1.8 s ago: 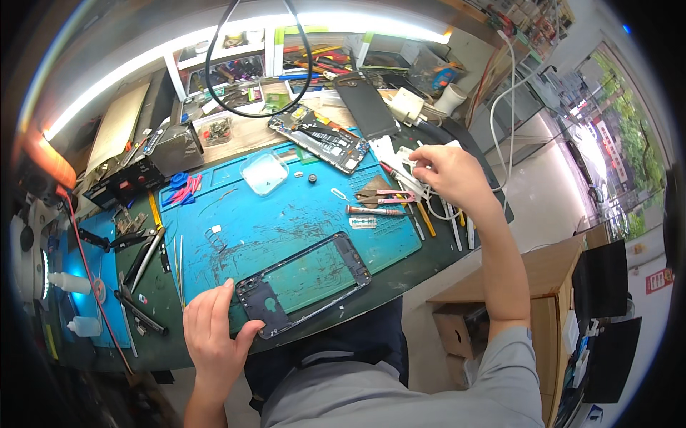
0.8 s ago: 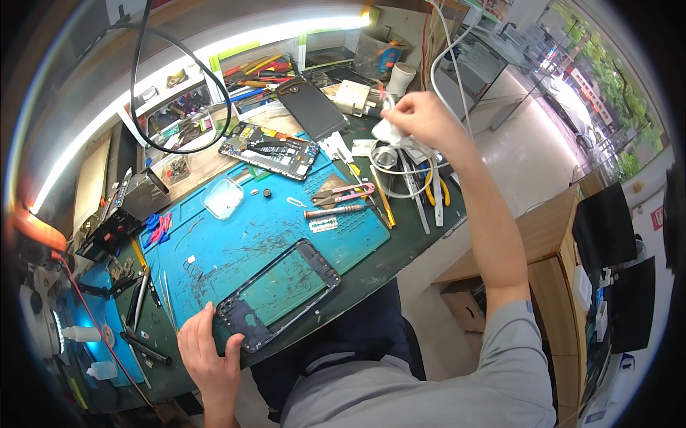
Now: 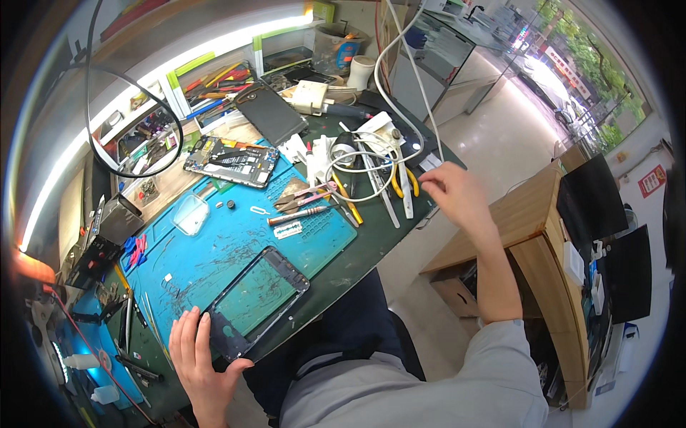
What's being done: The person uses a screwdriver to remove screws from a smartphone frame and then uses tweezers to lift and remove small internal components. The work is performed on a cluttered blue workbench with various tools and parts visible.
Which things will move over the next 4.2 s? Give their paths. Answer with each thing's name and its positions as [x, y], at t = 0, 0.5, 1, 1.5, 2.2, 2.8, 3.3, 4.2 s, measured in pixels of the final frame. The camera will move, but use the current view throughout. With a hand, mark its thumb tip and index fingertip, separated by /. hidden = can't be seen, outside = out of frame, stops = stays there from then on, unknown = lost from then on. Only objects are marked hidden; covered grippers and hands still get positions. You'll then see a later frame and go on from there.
dark smartphone frame: [255, 303] [255, 303] [257, 304] [261, 306] [257, 310] stops
metal tweezers: [382, 190] [382, 190] [382, 190] [382, 190] [382, 190] [382, 190] [382, 190] [403, 259]
double-edge razor blade: [287, 229] [287, 229] [287, 229] [292, 227] [269, 215] [279, 227] stops
left hand: [255, 360]/[200, 318] [254, 361]/[200, 318] [262, 361]/[212, 318] [263, 360]/[220, 322] [259, 365]/[218, 322] [247, 373]/[219, 338] [223, 352]/[211, 332] [238, 354]/[229, 332]
right hand: [426, 186]/[424, 180] [399, 206]/[401, 186] [389, 215]/[387, 195] [308, 227]/[309, 210] [288, 211]/[282, 201] [407, 192]/[410, 190] [382, 175]/[389, 163] [421, 245]/[400, 230]

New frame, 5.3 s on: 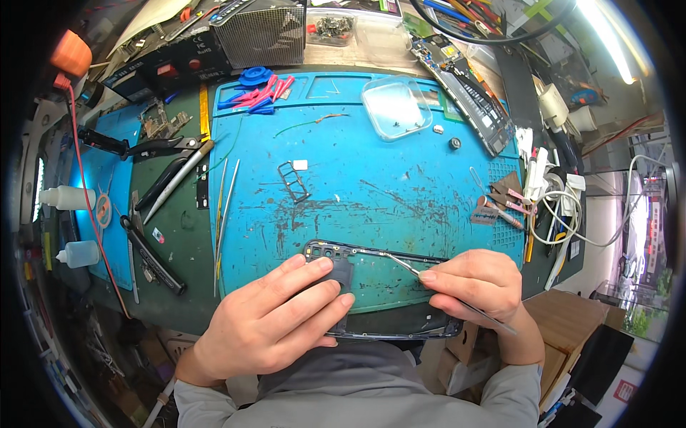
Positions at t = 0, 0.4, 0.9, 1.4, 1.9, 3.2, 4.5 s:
dark smartphone frame: [381, 292] [380, 292] [380, 293] [399, 284] [399, 278] [401, 275] [401, 272]
metal tweezers: [450, 293] [448, 293] [466, 288] [452, 324] [424, 322] [421, 322] [417, 322]
left hand: [340, 346]/[341, 301] [334, 339]/[346, 300] [332, 339]/[345, 300] [373, 345]/[367, 310] [375, 346]/[366, 310] [374, 343]/[369, 308] [372, 340]/[361, 306]
right hand: [422, 301]/[422, 279] [421, 296]/[420, 278] [437, 299]/[434, 271] [422, 322]/[438, 299] [404, 309]/[412, 298] [401, 309]/[410, 294] [399, 303]/[409, 291]

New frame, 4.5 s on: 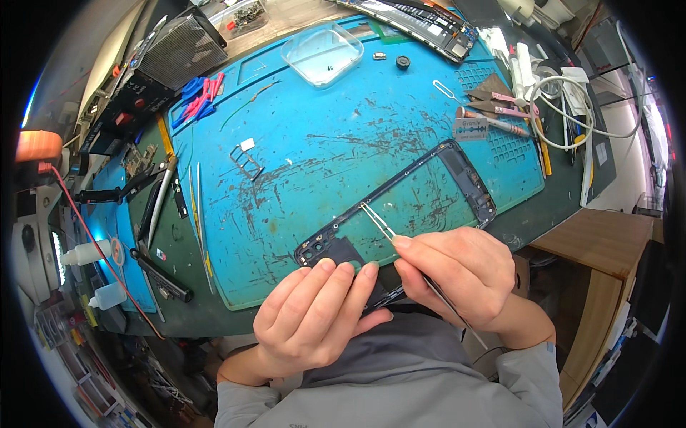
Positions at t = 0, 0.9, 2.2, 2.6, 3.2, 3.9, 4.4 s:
dark smartphone frame: [394, 223] [397, 226] hidden [398, 226] [399, 226] [392, 237] [392, 237]
metal tweezers: [423, 276] [437, 269] [440, 265] [439, 266] [459, 259] [422, 42] [430, 34]
right hand: [399, 258]/[401, 241] [410, 255]/[410, 239] [414, 249]/[411, 233] [412, 250]/[412, 235] [427, 248]/[429, 231] [373, 35]/[369, 44] [377, 24]/[371, 38]

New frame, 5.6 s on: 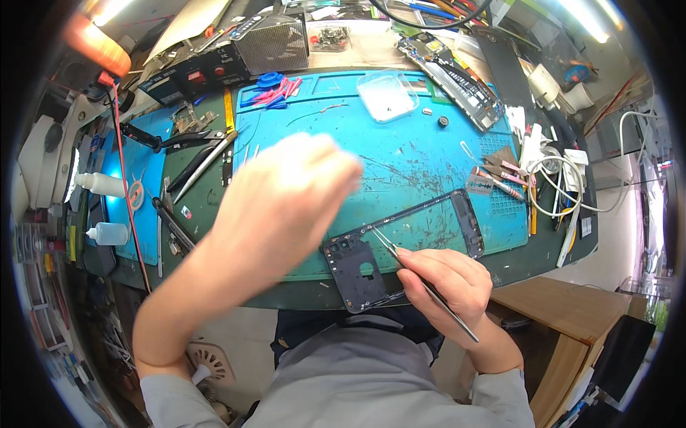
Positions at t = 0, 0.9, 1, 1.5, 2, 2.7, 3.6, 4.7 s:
metal tweezers: [426, 284] [409, 292] [409, 293] [411, 293] [408, 292] [531, 238] [503, 207] [503, 207]
black pen-shaped electric screwdriver: [174, 225] [174, 225] [174, 225] [174, 225] [174, 225] [174, 225] [162, 218] [475, 291]
left hand: [343, 186]/[348, 173] [327, 252]/[340, 235] [327, 252]/[340, 235] [326, 253]/[340, 235] [326, 253]/[341, 234] [336, 250]/[347, 229] [178, 278]/[156, 264] [338, 279]/[327, 241]
right hand: [400, 271]/[403, 251] [390, 277]/[393, 260] [390, 276]/[392, 260] [392, 277]/[394, 259] [391, 277]/[390, 261] [517, 213]/[527, 192] [203, 218]/[205, 205] [467, 306]/[476, 260]

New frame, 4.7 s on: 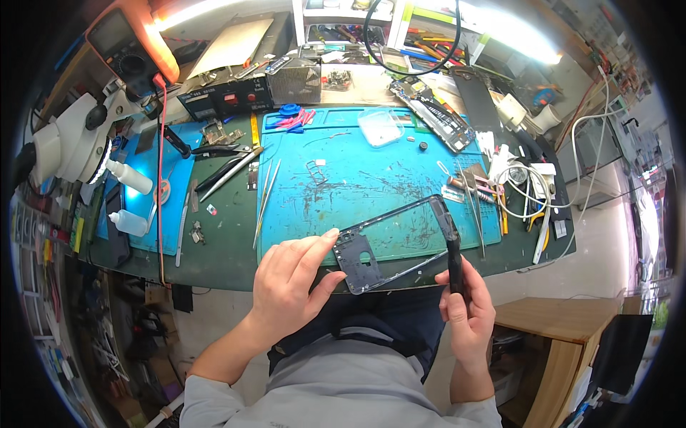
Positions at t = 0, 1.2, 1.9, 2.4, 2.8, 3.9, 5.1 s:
dark smartphone frame: [394, 244] [395, 245] [402, 251] [401, 251] [404, 256] stops
black pen-shaped electric screwdriver: [454, 267] [453, 266] [458, 286] [411, 273] [398, 273] stops
left hand: [341, 271]/[335, 232] [361, 297]/[341, 236] [360, 308]/[351, 245] [360, 305]/[350, 244] [367, 299]/[349, 251] [371, 305]/[347, 254] [372, 307]/[346, 254]
right hand: [452, 294]/[456, 256] [451, 293]/[458, 250] [452, 303]/[460, 258] [393, 277]/[398, 244] [387, 278]/[388, 252] stops

